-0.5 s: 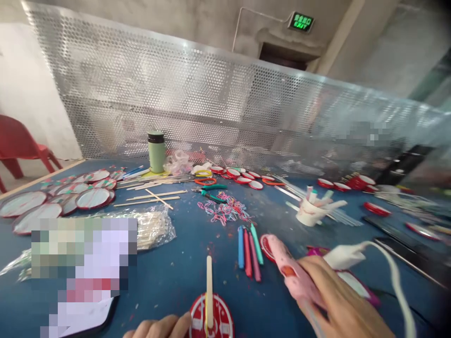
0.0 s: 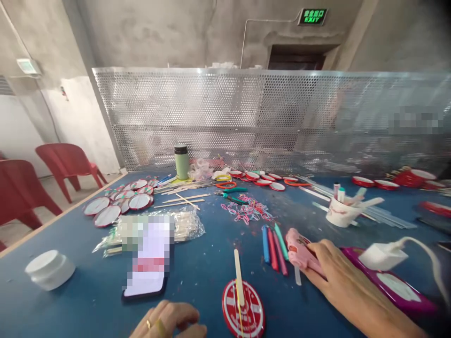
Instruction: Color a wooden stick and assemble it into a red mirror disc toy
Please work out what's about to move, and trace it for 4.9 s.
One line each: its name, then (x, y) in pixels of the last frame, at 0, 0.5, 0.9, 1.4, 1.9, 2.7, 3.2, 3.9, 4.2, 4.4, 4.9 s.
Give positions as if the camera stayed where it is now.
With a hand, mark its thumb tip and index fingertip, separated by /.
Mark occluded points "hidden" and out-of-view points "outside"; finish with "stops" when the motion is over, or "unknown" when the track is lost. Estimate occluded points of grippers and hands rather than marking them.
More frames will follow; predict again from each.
pink hot glue gun: (302, 253) (324, 255) stops
green-handled cutting pliers: (233, 194) (233, 194) (230, 196) (221, 178) (243, 178) (258, 200) (237, 215) (231, 222) stops
thin wooden stick: (187, 201) (187, 201) (187, 201) (200, 200) (208, 202) (237, 213) (212, 191) (220, 208) stops
right hand: (304, 261)/(308, 260) (288, 265)/(277, 252) (227, 195)/(228, 188) (217, 190)/(220, 182) (239, 175)/(241, 188) (253, 209)/(243, 203) (241, 234)/(226, 205) (239, 243)/(223, 209) stops

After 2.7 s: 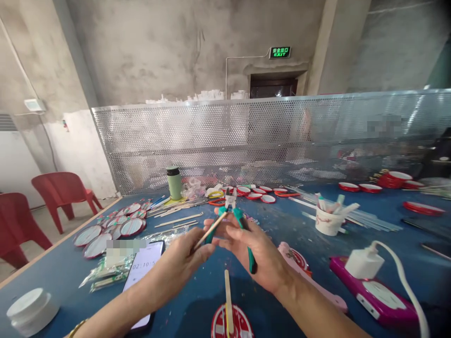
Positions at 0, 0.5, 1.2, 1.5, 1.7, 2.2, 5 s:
green-handled cutting pliers: (231, 216) (219, 232) (216, 239) (215, 239) (215, 238) (215, 239) (213, 235)
thin wooden stick: (210, 230) (188, 212) (195, 227) (195, 227) (195, 227) (196, 227) hidden
left hand: (210, 242)/(207, 251) (182, 227)/(190, 220) (186, 238)/(200, 234) (189, 238)/(196, 249) (189, 240)/(193, 257) (189, 242)/(194, 259) (204, 222)/(204, 214)
right hand: (227, 225)/(219, 219) (224, 251)/(209, 223) (224, 260)/(209, 227) (224, 261)/(209, 226) (225, 261)/(211, 225) (225, 263)/(211, 226) (206, 228)/(205, 239)

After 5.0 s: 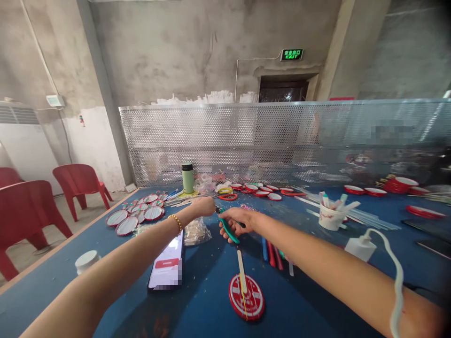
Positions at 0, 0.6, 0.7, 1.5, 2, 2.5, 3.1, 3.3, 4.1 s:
pink hot glue gun: (296, 253) (296, 253) (296, 253) (296, 253) (296, 253) (296, 253) (299, 255) (300, 254) (289, 228)
green-handled cutting pliers: (225, 224) (226, 225) (227, 226) (247, 209) (248, 216) (251, 215) stops
left hand: (217, 213)/(217, 206) (214, 218)/(212, 212) (215, 219)/(213, 214) (211, 210)/(209, 204) (229, 222)/(227, 216) (233, 220)/(230, 214) (220, 258)/(222, 259) (219, 258)/(222, 260) (211, 255)/(215, 259)
right hand: (220, 217)/(220, 226) (220, 221)/(220, 228) (221, 222)/(220, 229) (234, 200)/(237, 207) (237, 205)/(239, 201) (256, 198)/(252, 195) (310, 267)/(312, 272) (315, 266)/(313, 270) (282, 239)/(284, 238)

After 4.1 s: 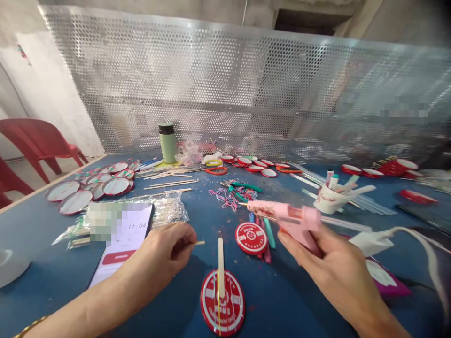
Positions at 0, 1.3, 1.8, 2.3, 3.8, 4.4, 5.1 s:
pink hot glue gun: (290, 217) (375, 260) (376, 263) (384, 265) (352, 264) (314, 248) (271, 229)
thin wooden stick: (199, 243) hidden hidden hidden hidden (221, 218) (207, 234)
plain red mirror disc: (251, 238) (252, 254) (260, 242) (292, 226) hidden (289, 218) (289, 218)
left hand: (183, 246)/(189, 250) (252, 244)/(252, 228) (267, 262)/(261, 239) (302, 241)/(295, 227) (268, 243)/(282, 237) (217, 220)/(216, 221) (190, 237)/(195, 241)
right hand: (281, 233)/(281, 228) (363, 272)/(364, 252) (360, 273)/(359, 250) (366, 278)/(363, 256) (352, 277)/(350, 268) (320, 259)/(310, 244) (268, 247)/(289, 272)

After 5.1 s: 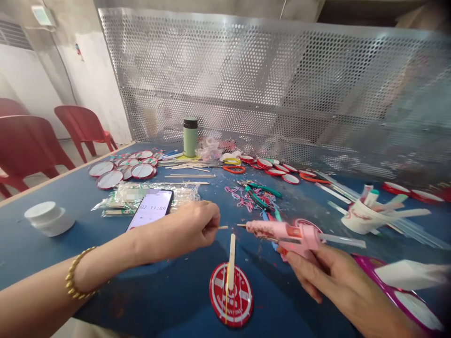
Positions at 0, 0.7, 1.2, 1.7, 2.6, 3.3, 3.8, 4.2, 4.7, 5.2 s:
pink hot glue gun: (290, 235) (287, 246) (284, 246) (283, 243) (283, 243) (283, 244) (284, 246) (283, 244) stops
right hand: (284, 252)/(305, 283) (282, 260)/(296, 284) (278, 262)/(285, 285) (277, 260)/(301, 292) (278, 261)/(302, 292) (278, 262)/(295, 290) (276, 264)/(289, 285) (277, 260)/(297, 292) (274, 254)/(300, 290) unknown

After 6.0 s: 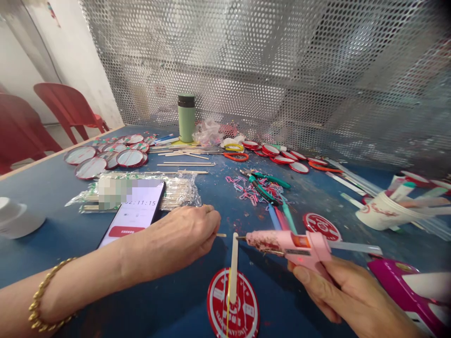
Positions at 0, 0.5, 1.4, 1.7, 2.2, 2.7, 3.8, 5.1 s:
pink hot glue gun: (295, 245) (295, 248) (298, 246) (300, 245) (314, 244) (363, 242) (356, 243) (352, 243)
thin wooden stick: (221, 235) (221, 235) (222, 236) (223, 236) (226, 231) (235, 236) stops
left hand: (207, 229)/(206, 237) (207, 230)/(206, 238) (207, 231)/(207, 239) (209, 230)/(208, 238) (213, 226)/(214, 234) (225, 233)/(226, 239) (228, 232)/(223, 240) (226, 234)/(230, 238)
right hand: (289, 264)/(320, 307) (292, 266)/(322, 309) (293, 266)/(324, 309) (296, 266)/(323, 305) (312, 261)/(334, 307) (350, 259)/(363, 315) (345, 263)/(354, 313) (340, 265)/(351, 312)

